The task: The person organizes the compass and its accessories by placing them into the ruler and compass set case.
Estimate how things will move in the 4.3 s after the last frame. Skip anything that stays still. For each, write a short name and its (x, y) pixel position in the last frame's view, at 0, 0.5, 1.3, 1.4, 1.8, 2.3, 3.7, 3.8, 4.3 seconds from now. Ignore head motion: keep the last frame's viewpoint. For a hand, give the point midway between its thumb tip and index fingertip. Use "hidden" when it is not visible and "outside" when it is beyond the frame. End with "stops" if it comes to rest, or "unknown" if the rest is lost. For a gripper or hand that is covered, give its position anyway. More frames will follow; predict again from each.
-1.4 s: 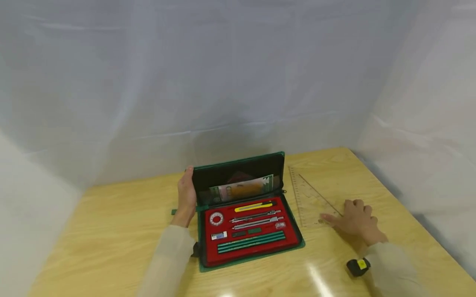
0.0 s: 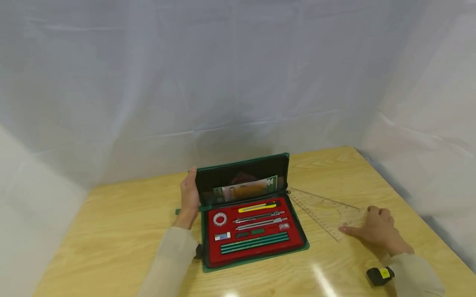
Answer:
clear plastic triangle ruler: (330, 213) (333, 212) (335, 212) (335, 212) (333, 212) (334, 210) hidden (343, 210) (371, 214)

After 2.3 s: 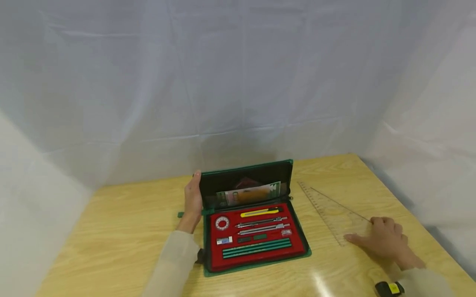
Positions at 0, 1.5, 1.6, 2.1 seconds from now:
clear plastic triangle ruler: (337, 217) hidden (345, 217) (374, 222)

